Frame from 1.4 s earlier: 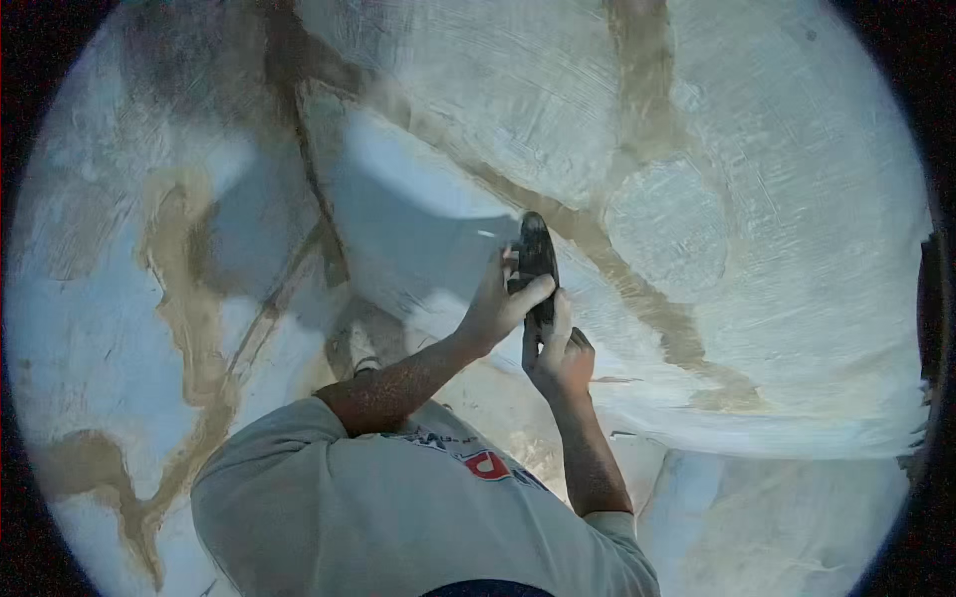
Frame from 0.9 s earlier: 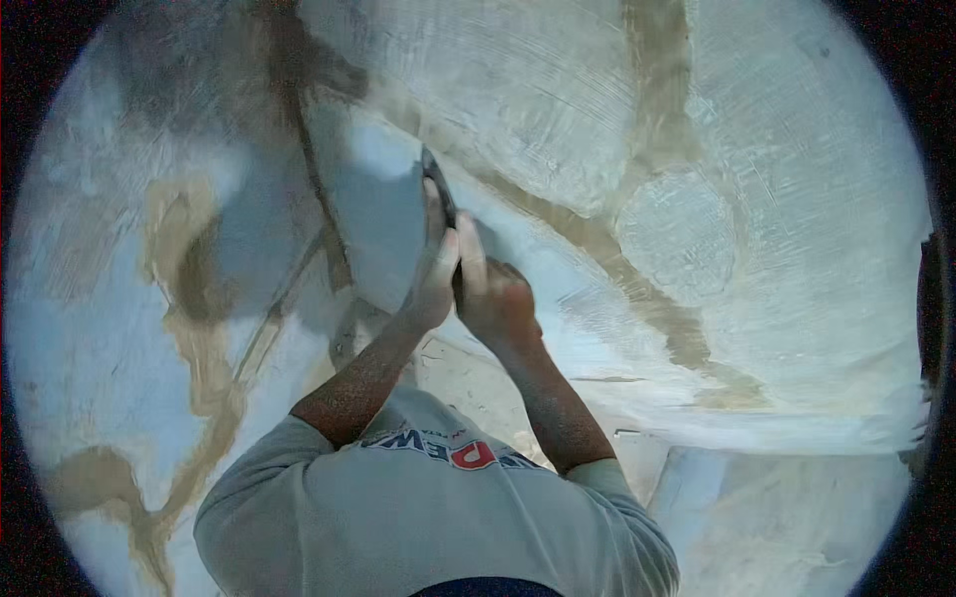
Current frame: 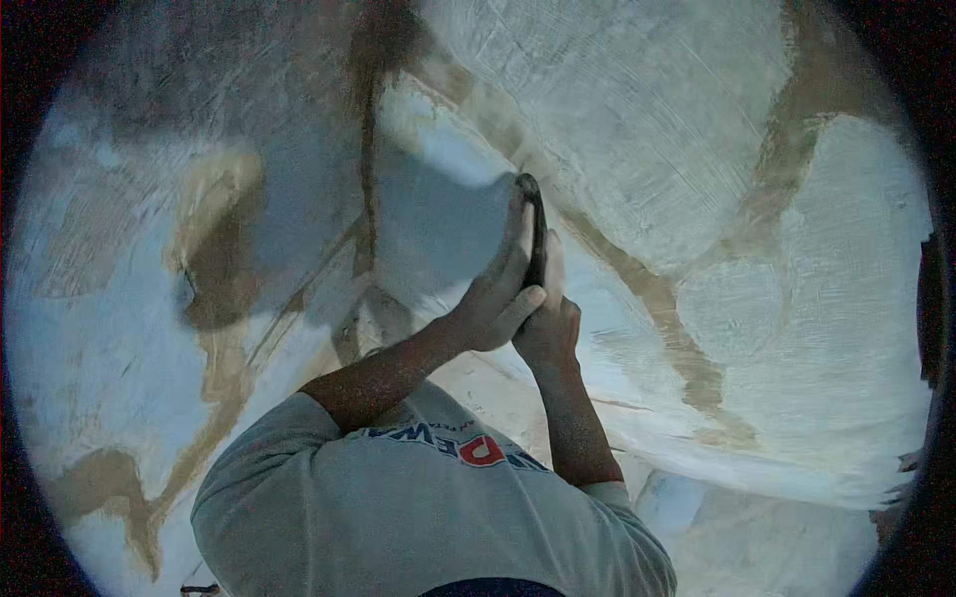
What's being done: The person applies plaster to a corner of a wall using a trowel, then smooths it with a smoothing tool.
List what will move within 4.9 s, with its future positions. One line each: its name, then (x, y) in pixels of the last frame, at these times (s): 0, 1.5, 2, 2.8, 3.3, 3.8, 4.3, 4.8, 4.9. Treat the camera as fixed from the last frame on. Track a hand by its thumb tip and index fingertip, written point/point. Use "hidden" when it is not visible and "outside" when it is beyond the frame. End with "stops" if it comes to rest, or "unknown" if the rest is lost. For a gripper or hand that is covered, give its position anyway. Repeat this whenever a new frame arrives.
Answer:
dark oval-bladed trowel: (536, 234) (551, 262) (519, 232) (497, 199) (554, 270) (470, 181) (567, 271) stops
left hand: (543, 289)/(520, 211) (573, 349)/(548, 239) (540, 310)/(519, 208) (489, 240)/(485, 176) (540, 249)/(566, 255) (453, 161)/(483, 168) (552, 251)/(576, 259) stops
right hand: (511, 298)/(547, 247) (528, 317)/(546, 296) (485, 293)/(505, 266) (479, 250)/(523, 193) (545, 310)/(594, 255) (457, 228)/(503, 159) (559, 317)/(600, 262) stops

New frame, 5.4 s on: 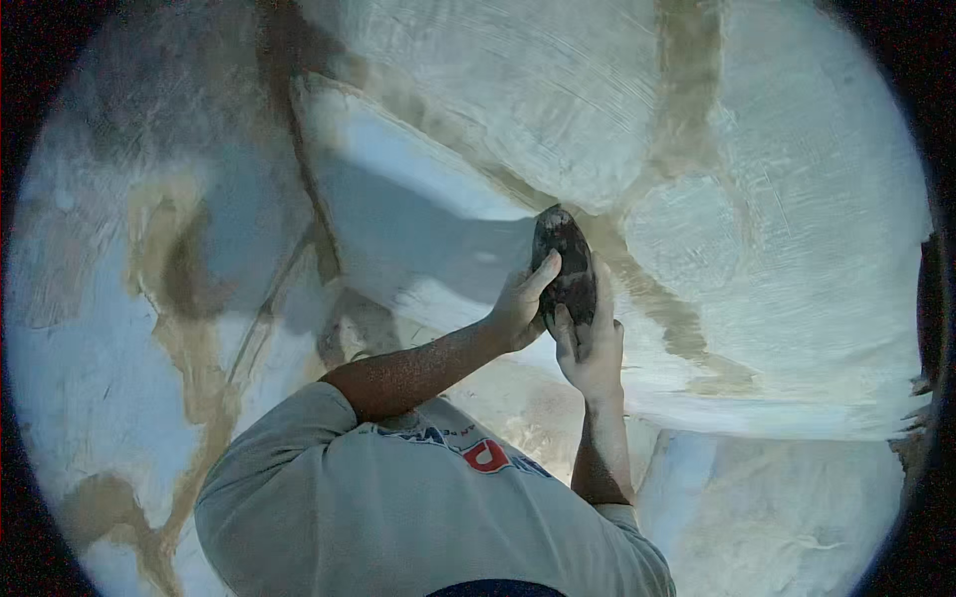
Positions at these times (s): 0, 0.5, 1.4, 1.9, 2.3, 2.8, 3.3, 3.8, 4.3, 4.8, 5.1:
dark oval-bladed trowel: (568, 266) (513, 233) (539, 256) (451, 188) (547, 263) (403, 158) (542, 253) (560, 263) (568, 248) (633, 332) (612, 298)
left hand: (552, 251)/(573, 257) (492, 228)/(524, 235) (517, 242)/(544, 248) (432, 180)/(469, 185) (532, 249)/(552, 250) (388, 143)/(424, 149) (528, 232)/(550, 243) (543, 244)/(565, 251) (555, 235)/(577, 243) (621, 318)/(631, 313) (598, 283)/(611, 286)
right hand: (565, 309)/(599, 258) (516, 278)/(541, 224) (537, 298)/(566, 242) (453, 233)/(480, 173) (537, 301)/(573, 254) (401, 205)/(429, 136) (538, 290)/(575, 240) (557, 302)/(591, 258) (559, 299)/(601, 250) (622, 370)/(661, 329) (605, 341)/(649, 294)

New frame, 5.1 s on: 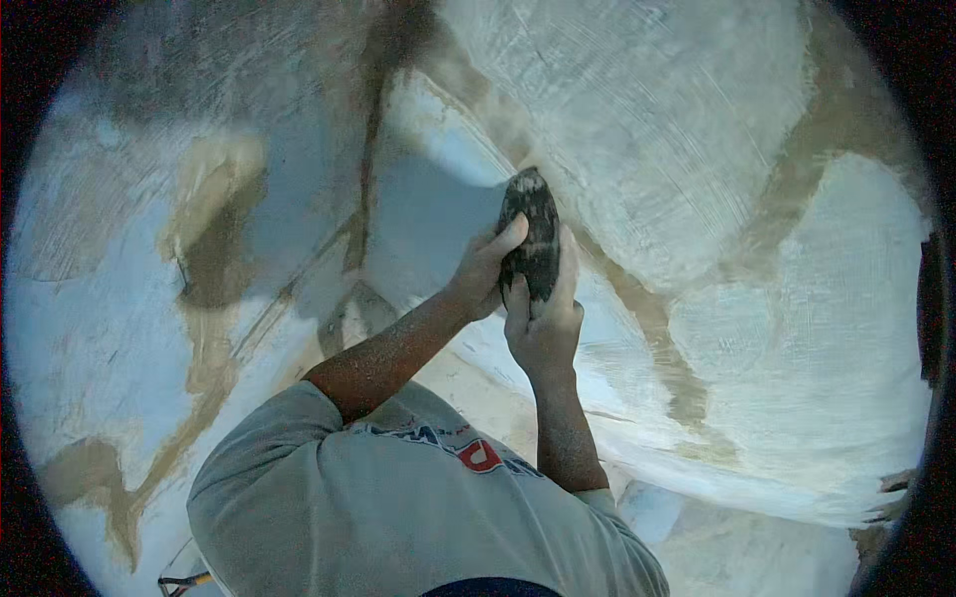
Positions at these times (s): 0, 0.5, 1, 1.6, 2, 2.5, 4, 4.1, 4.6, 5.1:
dark oval-bladed trowel: (533, 234) (505, 207) (516, 211) (487, 182) (508, 211) (437, 133) (482, 159) (444, 128) (493, 189) (450, 149)
left hand: (517, 216)/(540, 229) (488, 189)/(519, 199) (498, 190)/(529, 204) (466, 156)/(497, 168) (493, 191)/(523, 198) (429, 123)/(464, 128) (463, 138)/(500, 137) (446, 120)/(488, 121) (469, 152)/(502, 164) (447, 127)/(485, 133)
right hand: (522, 278)/(569, 228) (500, 248)/(540, 197) (508, 253)/(553, 203) (470, 223)/(514, 169) (498, 253)/(544, 206) (422, 184)/(467, 119) (472, 191)/(502, 125) (455, 184)/(481, 134) (480, 219)/(512, 163) (457, 194)/(488, 134)

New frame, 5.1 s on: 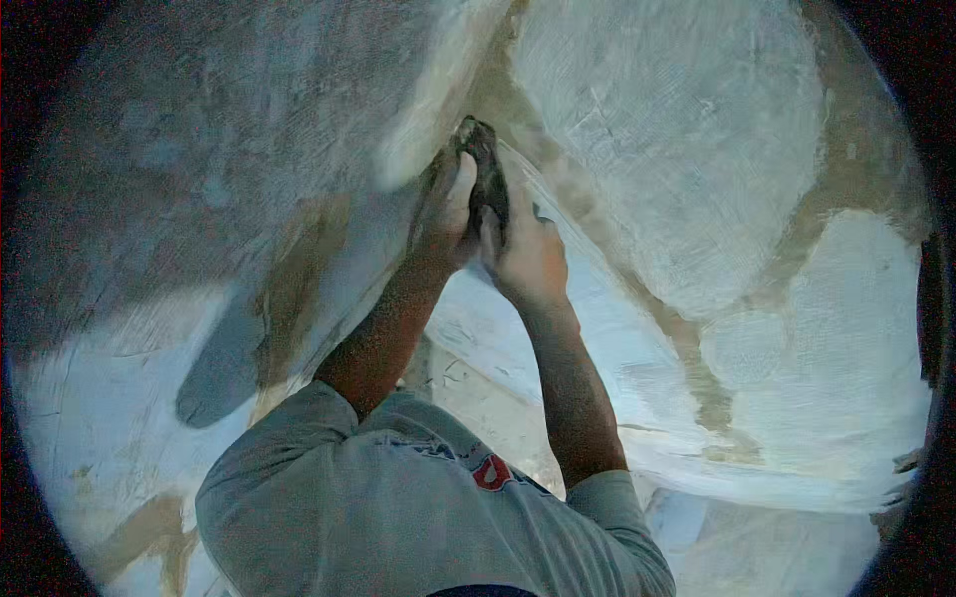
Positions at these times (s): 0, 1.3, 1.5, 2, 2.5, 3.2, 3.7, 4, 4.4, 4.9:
dark oval-bladed trowel: (487, 179) (484, 204) (487, 194) (470, 205) (472, 169) (490, 175) (493, 163) (490, 169) (476, 172) (496, 223)
left hand: (484, 157)/(519, 161) (471, 203)/(471, 176) (471, 189)/(476, 167) (456, 195)/(458, 177) (458, 180)/(479, 170) (483, 193)/(514, 177) (466, 180)/(506, 170) (466, 187)/(503, 180) (465, 190)/(501, 185) (476, 219)/(495, 214)
right hand: (498, 224)/(523, 162) (475, 229)/(488, 231) (479, 212)/(489, 217) (469, 219)/(478, 221) (472, 197)/(490, 193) (499, 211)/(520, 182) (499, 192)/(516, 175) (491, 193)/(515, 179) (482, 202)/(506, 187) (501, 232)/(514, 226)

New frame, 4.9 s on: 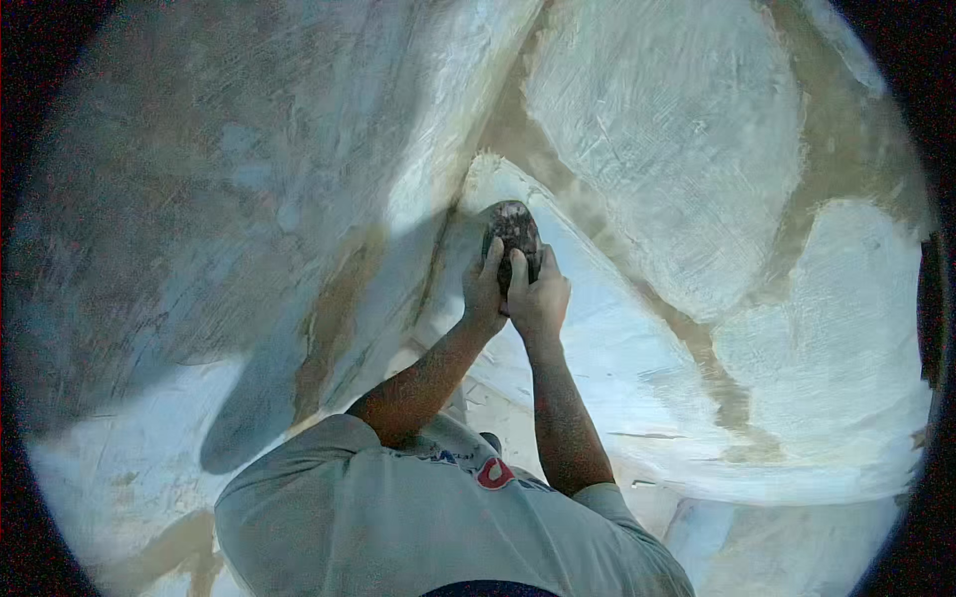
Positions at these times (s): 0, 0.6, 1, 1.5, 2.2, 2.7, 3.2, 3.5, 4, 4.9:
dark oval-bladed trowel: (512, 243) (502, 221) (501, 241) (492, 201) (502, 217) (516, 262) (528, 223) (514, 199) (529, 202) (574, 277)
left hand: (494, 241)/(511, 236) (491, 225)/(493, 207) (488, 229)/(488, 215) (493, 227)/(487, 199) (483, 230)/(490, 210) (500, 250)/(510, 244) (517, 235)/(526, 220) (522, 229)/(531, 207) (502, 202)/(528, 188) (563, 270)/(571, 261)
right hand: (517, 251)/(529, 245) (513, 235)/(521, 224) (511, 246)/(516, 238) (499, 215)/(510, 202) (508, 234)/(518, 220) (527, 266)/(536, 254) (533, 245)/(546, 230) (520, 228)/(530, 206) (535, 219)/(548, 198) (578, 279)/(587, 261)

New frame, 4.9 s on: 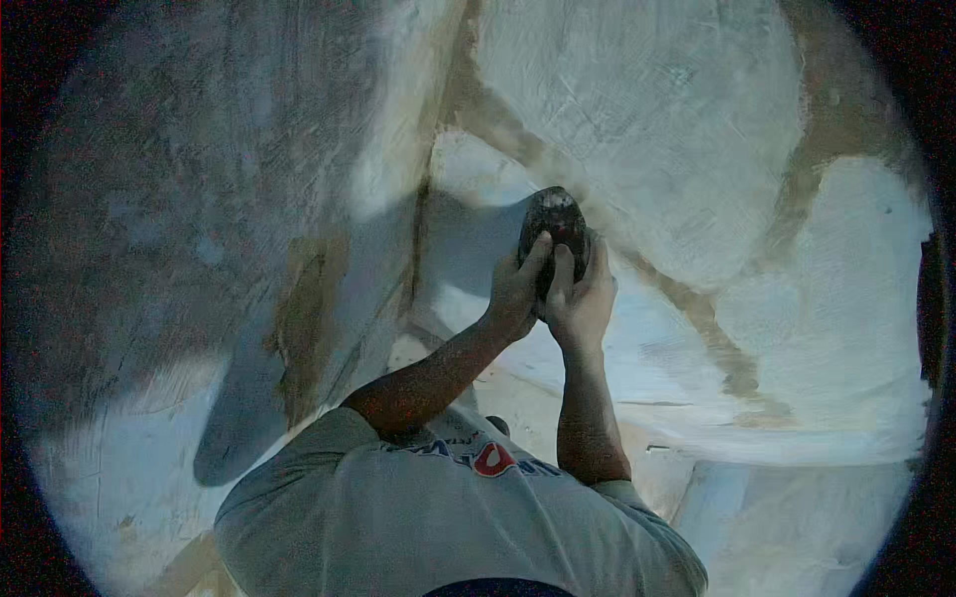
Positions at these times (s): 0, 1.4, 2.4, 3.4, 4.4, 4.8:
dark oval-bladed trowel: (554, 237) (497, 175) (497, 164) (500, 174) (513, 257) (507, 241)
left hand: (542, 231)/(552, 222) (482, 193)/(511, 182) (482, 180)/(509, 164) (480, 182)/(508, 177) (496, 309)/(476, 232) (510, 319)/(502, 240)
right hand: (557, 239)/(565, 219) (504, 201)/(512, 176) (512, 191)/(519, 168) (504, 198)/(513, 173) (502, 316)/(559, 272) (513, 310)/(547, 258)

